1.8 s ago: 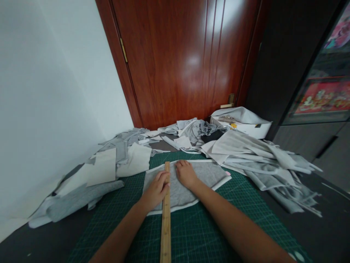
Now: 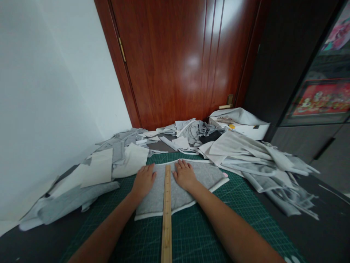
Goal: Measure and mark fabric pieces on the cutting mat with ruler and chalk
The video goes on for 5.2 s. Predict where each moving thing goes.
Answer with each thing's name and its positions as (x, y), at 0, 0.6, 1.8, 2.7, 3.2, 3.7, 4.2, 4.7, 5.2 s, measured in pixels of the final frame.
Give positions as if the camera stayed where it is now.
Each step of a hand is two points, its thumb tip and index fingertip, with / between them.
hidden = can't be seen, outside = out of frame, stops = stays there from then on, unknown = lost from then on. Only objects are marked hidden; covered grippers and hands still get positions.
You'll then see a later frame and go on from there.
wooden ruler: (167, 209) (167, 209) (160, 208) (159, 207) (158, 207) (158, 209) (157, 212) stops
left hand: (155, 172)/(156, 166) (152, 163)/(156, 162) (164, 174)/(166, 166) (163, 173)/(166, 167) (162, 173)/(162, 175) (156, 173)/(160, 172) (148, 201)/(154, 202) (153, 209)/(155, 210) (156, 213)/(154, 213)
right hand: (173, 171)/(175, 163) (171, 172)/(172, 164) (172, 171)/(175, 163) (173, 171)/(174, 165) (167, 185)/(164, 186) (166, 197)/(156, 191) (166, 199)/(156, 195) (167, 201)/(157, 195) (165, 207)/(156, 192)

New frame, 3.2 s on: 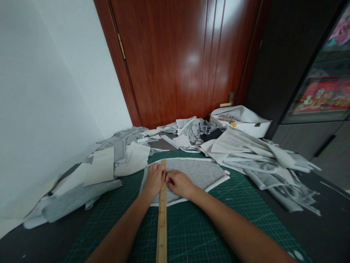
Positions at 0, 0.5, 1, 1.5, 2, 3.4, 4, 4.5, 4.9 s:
wooden ruler: (162, 205) (162, 207) (161, 210) (161, 211) (160, 211) (161, 211) (162, 213) stops
left hand: (164, 171)/(164, 173) (158, 172)/(162, 171) (151, 199)/(156, 200) (156, 207)/(158, 207) (159, 211)/(156, 210) (159, 211)/(167, 197) (162, 210)/(168, 201) (163, 198)/(160, 190) (160, 195)/(158, 191)
right hand: (169, 183)/(166, 184) (168, 195)/(158, 189) (169, 197)/(159, 192) (169, 198)/(159, 193) (168, 204)/(159, 190) (169, 202)/(160, 186) (173, 209)/(166, 208) (170, 212)/(163, 208) (170, 215)/(160, 213)

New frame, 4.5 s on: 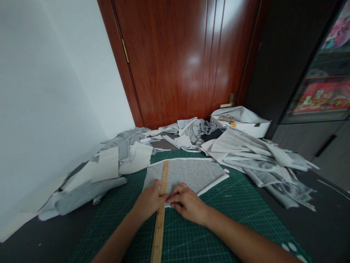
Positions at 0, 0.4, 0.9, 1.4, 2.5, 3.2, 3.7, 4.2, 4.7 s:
left hand: (165, 195)/(163, 187) (163, 192)/(161, 188) (164, 192)/(161, 189) (166, 194)/(161, 196) (157, 183)/(160, 174) (165, 178)/(170, 170) stops
right hand: (172, 207)/(165, 204) (172, 210)/(163, 208) (173, 207)/(165, 213) (176, 203)/(166, 206) (165, 217)/(159, 207) (166, 217)/(159, 206) (167, 216)/(164, 195) stops

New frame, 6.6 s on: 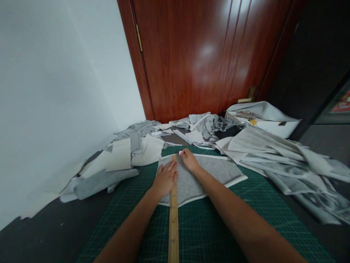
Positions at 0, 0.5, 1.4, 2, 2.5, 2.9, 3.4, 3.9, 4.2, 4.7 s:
pink tailor's chalk: (180, 153) (179, 154) (178, 155) (177, 157) hidden hidden hidden (190, 199) (215, 205) (218, 204)
left hand: (176, 173)/(178, 165) (175, 171)/(178, 162) (175, 171)/(178, 161) (175, 171)/(177, 161) (174, 170)/(176, 161) (173, 170)/(177, 162) (173, 170)/(176, 161) (173, 170)/(177, 161) (173, 170)/(177, 162) (171, 169)/(170, 164)
right hand: (180, 152)/(180, 155) (180, 153)/(179, 155) (179, 155)/(180, 157) (178, 155)/(180, 154) (178, 162)/(180, 163) unknown

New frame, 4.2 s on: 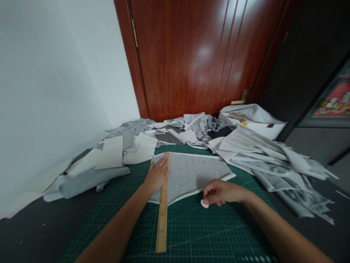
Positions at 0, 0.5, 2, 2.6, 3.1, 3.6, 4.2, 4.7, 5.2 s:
wooden ruler: (164, 196) (162, 194) (150, 189) (160, 188) (162, 189) (162, 189) (163, 190) stops
left hand: (166, 169)/(170, 161) (163, 168)/(163, 163) (158, 171)/(159, 163) (170, 177)/(173, 172) (177, 200)/(178, 174) (177, 209)/(179, 176) (176, 208)/(178, 176) (170, 181)/(177, 173) (168, 186)/(176, 178)
right hand: (203, 205)/(209, 205) (210, 171)/(213, 179) (207, 187)/(206, 189) (203, 190)/(198, 190) (206, 192)/(204, 192) (207, 198)/(206, 198) (208, 198)/(207, 198) (203, 189)/(203, 191) (197, 193)/(198, 198)

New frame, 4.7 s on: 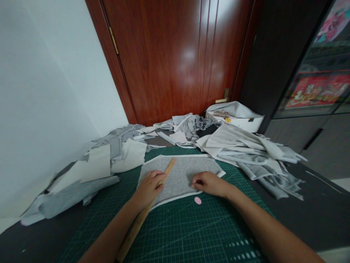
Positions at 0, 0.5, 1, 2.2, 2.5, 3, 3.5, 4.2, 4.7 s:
wooden ruler: (154, 195) (154, 197) (153, 196) (167, 162) (166, 167) (163, 177) (162, 178) (170, 171) (170, 171)
gray fabric piece with white edges: (176, 178) (175, 179) (174, 178) (175, 176) (173, 181) (171, 195) (172, 193) (175, 192) (175, 192)
left hand: (162, 185)/(168, 176) (160, 190)/(167, 180) (159, 189)/(167, 180) (171, 164)/(178, 159) (172, 170)/(176, 163) (178, 176)/(179, 175) (179, 178)/(179, 170) (172, 175)/(173, 167) (168, 174)/(170, 168)
right hand: (193, 187)/(194, 190) (187, 193)/(189, 197) (187, 196)/(186, 170) (186, 196)/(188, 174) (189, 207)/(189, 182) (190, 177)/(187, 173) (190, 174)/(186, 169) (196, 166)/(194, 163) (205, 165)/(201, 160)

